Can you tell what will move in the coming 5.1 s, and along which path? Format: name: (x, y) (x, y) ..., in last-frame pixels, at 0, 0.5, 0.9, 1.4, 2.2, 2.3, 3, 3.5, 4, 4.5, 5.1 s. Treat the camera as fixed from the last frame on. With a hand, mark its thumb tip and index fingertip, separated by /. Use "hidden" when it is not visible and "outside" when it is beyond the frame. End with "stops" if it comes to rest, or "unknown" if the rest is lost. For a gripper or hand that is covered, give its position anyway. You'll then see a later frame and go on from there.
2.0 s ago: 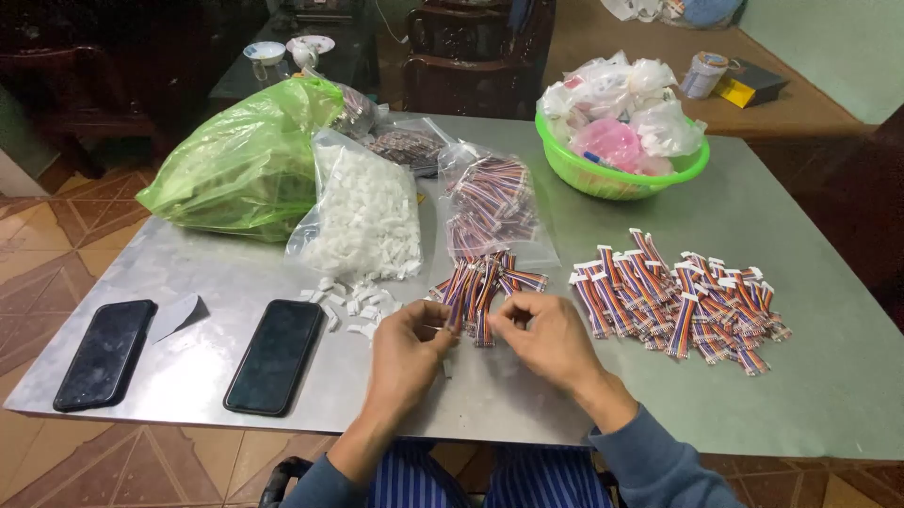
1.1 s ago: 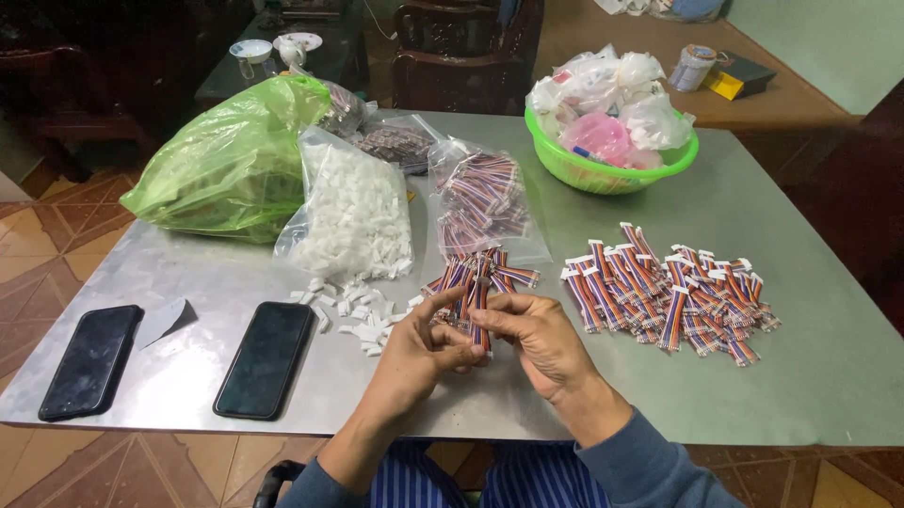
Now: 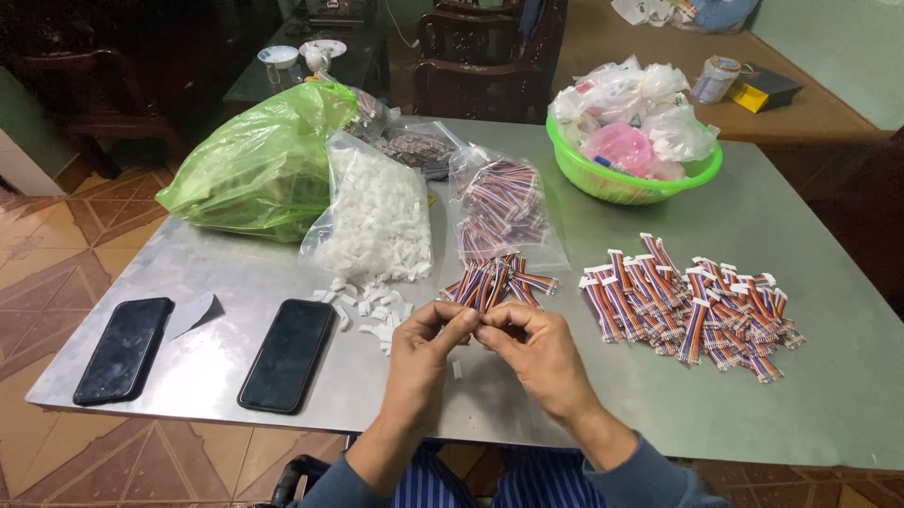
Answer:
multicolored ribbon cable: (490, 327) (509, 317) (511, 319) (505, 313) (504, 314) (508, 312) (506, 319) (514, 320) stops
small white plastic connector: (456, 370) (456, 370) (467, 344) (482, 311) (485, 313) (477, 309) (478, 313) (481, 315) (487, 320) stops
left hand: (475, 313)/(474, 324) (472, 363)/(477, 338) (464, 363)/(465, 352) (479, 321)/(484, 302) (481, 314)/(482, 301) (475, 312)/(477, 302) (475, 311)/(482, 300) (480, 312)/(486, 301) (483, 317)/(490, 304) (491, 329)/(490, 307) (490, 330)/(494, 307)
right hand: (474, 329)/(471, 334) (493, 310)/(494, 319) (487, 318)/(489, 323) (488, 318)/(488, 323) (496, 312)/(497, 316) (499, 313)/(500, 318) (493, 322)/(490, 327) (497, 322)/(493, 329) (499, 325)/(501, 338) (504, 329)/(499, 329) (506, 327)/(500, 338)

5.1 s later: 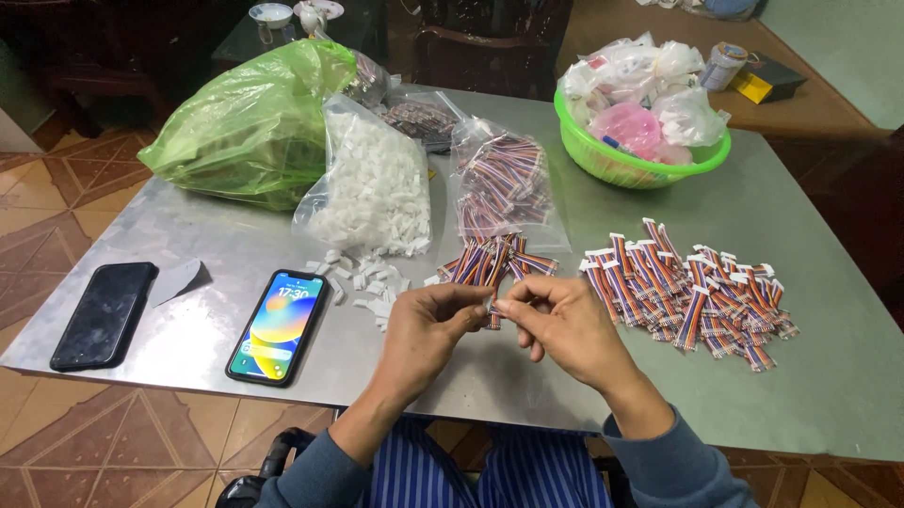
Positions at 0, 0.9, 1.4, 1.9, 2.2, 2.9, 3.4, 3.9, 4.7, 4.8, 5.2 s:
multicolored ribbon cable: (514, 308) (508, 311) (505, 322) (499, 320) (501, 315) (497, 311) (495, 311) (496, 311) (610, 289) (611, 288) (612, 281)
small white plastic connector: (489, 303) (484, 304) (482, 301) (482, 303) (485, 302) (480, 298) (477, 297) (478, 299) (591, 262) stops
left hand: (490, 310)/(494, 286) (483, 310)/(487, 291) (478, 290)/(483, 296) (480, 292)/(486, 302) (482, 297)/(485, 316) (473, 290)/(474, 316) (469, 291)/(470, 320) (471, 291)/(467, 318) (462, 337)/(468, 335) (456, 338)/(469, 335) (444, 314)/(463, 290)
right hand: (506, 307)/(500, 318) (500, 313)/(494, 314) (492, 309)/(487, 303) (492, 303)/(483, 311) (492, 304)/(487, 318) (478, 311)/(481, 319) (476, 310)/(478, 323) (476, 312)/(478, 322) (596, 268)/(613, 267) (593, 259)/(607, 250) (517, 291)/(527, 311)

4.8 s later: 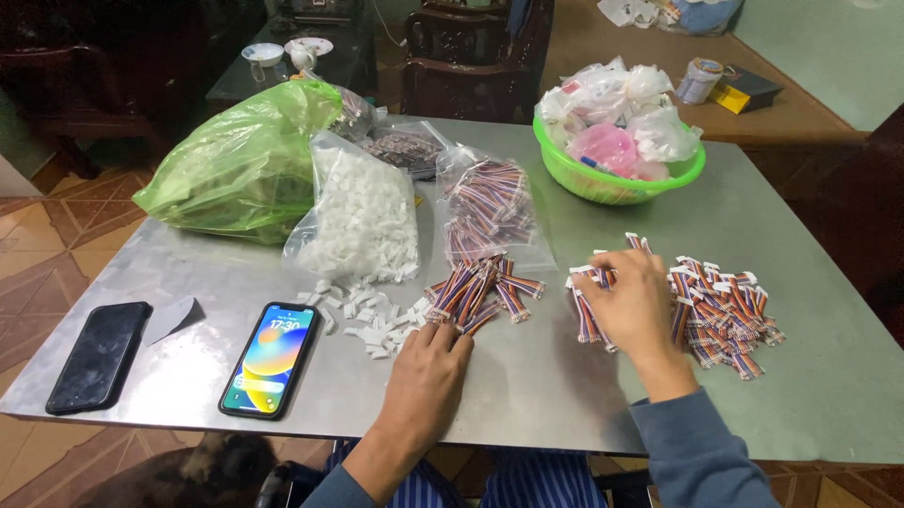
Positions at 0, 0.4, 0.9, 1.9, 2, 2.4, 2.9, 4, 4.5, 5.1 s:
multicolored ribbon cable: hidden (481, 321) (503, 310) (488, 326) (490, 325) (496, 348) (495, 370) (496, 319) (501, 315) (493, 319)
left hand: (448, 362)/(460, 358) (433, 338)/(450, 314) (472, 342)/(473, 337) (494, 351)/(491, 353) (492, 351)/(490, 353) (485, 327)/(480, 318) (487, 334)/(476, 335) (422, 358)/(422, 349) (467, 334)/(465, 315) (460, 314)/(467, 302)
right hand: (578, 277)/(591, 267) (504, 312)/(514, 332) (486, 305)/(492, 322) (471, 326)/(479, 327) (476, 326)/(486, 325) (479, 324)/(486, 328) (461, 358)/(467, 352) (481, 319)/(482, 322) (486, 320)/(489, 326) (481, 324)/(477, 331)

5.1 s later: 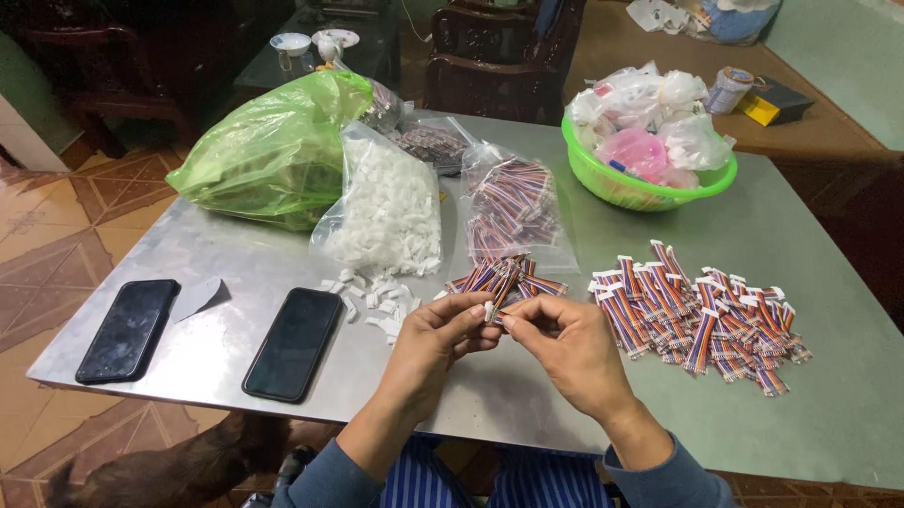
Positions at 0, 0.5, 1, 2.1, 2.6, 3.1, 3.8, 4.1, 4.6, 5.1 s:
left hand: (483, 310)/(489, 299) (487, 311)/(494, 302) (492, 314)/(496, 302) (494, 326)/(498, 307) stops

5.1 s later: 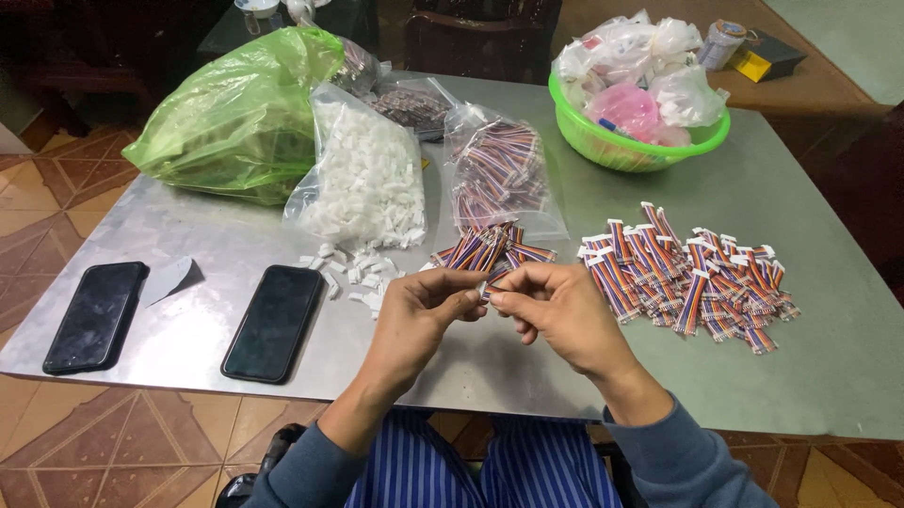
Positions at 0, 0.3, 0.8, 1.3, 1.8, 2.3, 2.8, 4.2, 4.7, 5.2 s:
multicolored ribbon cable: (501, 292) (501, 290) (499, 288) (496, 294) (497, 296) (501, 316) (497, 307) (488, 301) (482, 304) (522, 288)
small white plastic connector: (483, 289) (482, 290) (481, 288) (476, 289) (477, 288) (474, 285) (482, 290) (473, 287) (469, 287) (502, 256)
left hand: (479, 294)/(485, 275) (476, 296)/(483, 276) (473, 294)/(483, 274) (473, 293)/(479, 276) (477, 294)/(480, 277) (470, 279)/(476, 287) (479, 284)/(483, 294) (468, 277)/(473, 301) (464, 278)/(471, 300) (480, 318)/(474, 276)
right hand: (494, 300)/(493, 300) (490, 300)/(490, 300) (489, 297)/(490, 295) (485, 301)/(489, 303) (483, 302)/(485, 307) (481, 293)/(480, 294) (486, 293)/(478, 303) (471, 300)/(471, 305) (474, 304)/(475, 316) (506, 272)/(508, 285)

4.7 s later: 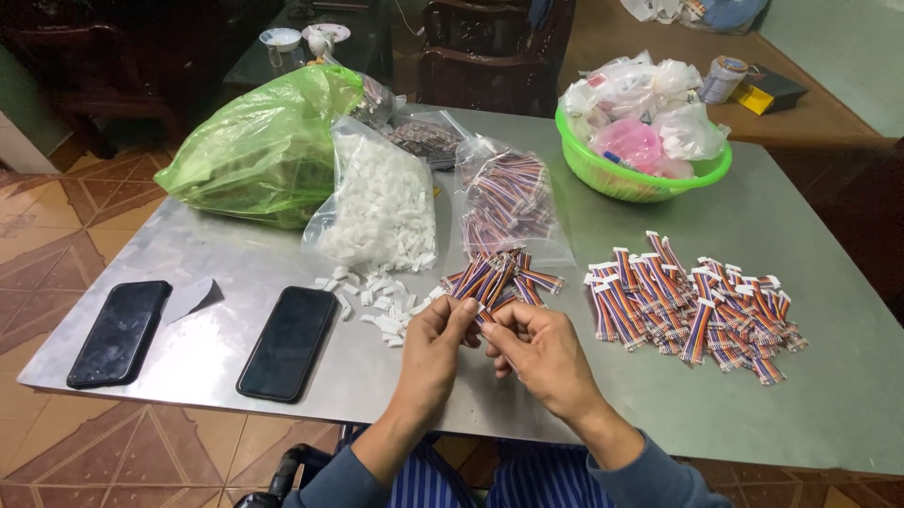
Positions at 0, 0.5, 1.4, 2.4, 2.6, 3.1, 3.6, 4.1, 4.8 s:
multicolored ribbon cable: (492, 327) (530, 313) (520, 326) (513, 320) (503, 325) (594, 290) (614, 311) stops
small white plastic connector: (479, 310) (511, 282) (499, 292) (494, 305) (488, 313) (571, 273) (601, 287) stops
multicolored ribbon cable: hidden hidden (493, 320) (493, 320) (493, 320) (493, 320) (490, 306) (502, 314) (508, 349)
left hand: (474, 301)/(480, 324) (489, 341)/(483, 300) (463, 323)/(466, 314) (467, 303)/(485, 301) (485, 307)/(487, 322) (478, 321)/(482, 304) (496, 324)/(466, 310) (508, 344)/(477, 318) (501, 318)/(493, 311)
right hand: (483, 327)/(483, 339) (514, 297)/(516, 310) (502, 306)/(505, 326) (503, 324)/(502, 326) (485, 336)/(495, 335) (579, 288)/(581, 282) (480, 324)/(480, 314) (491, 316)/(497, 315) (481, 331)/(487, 333)

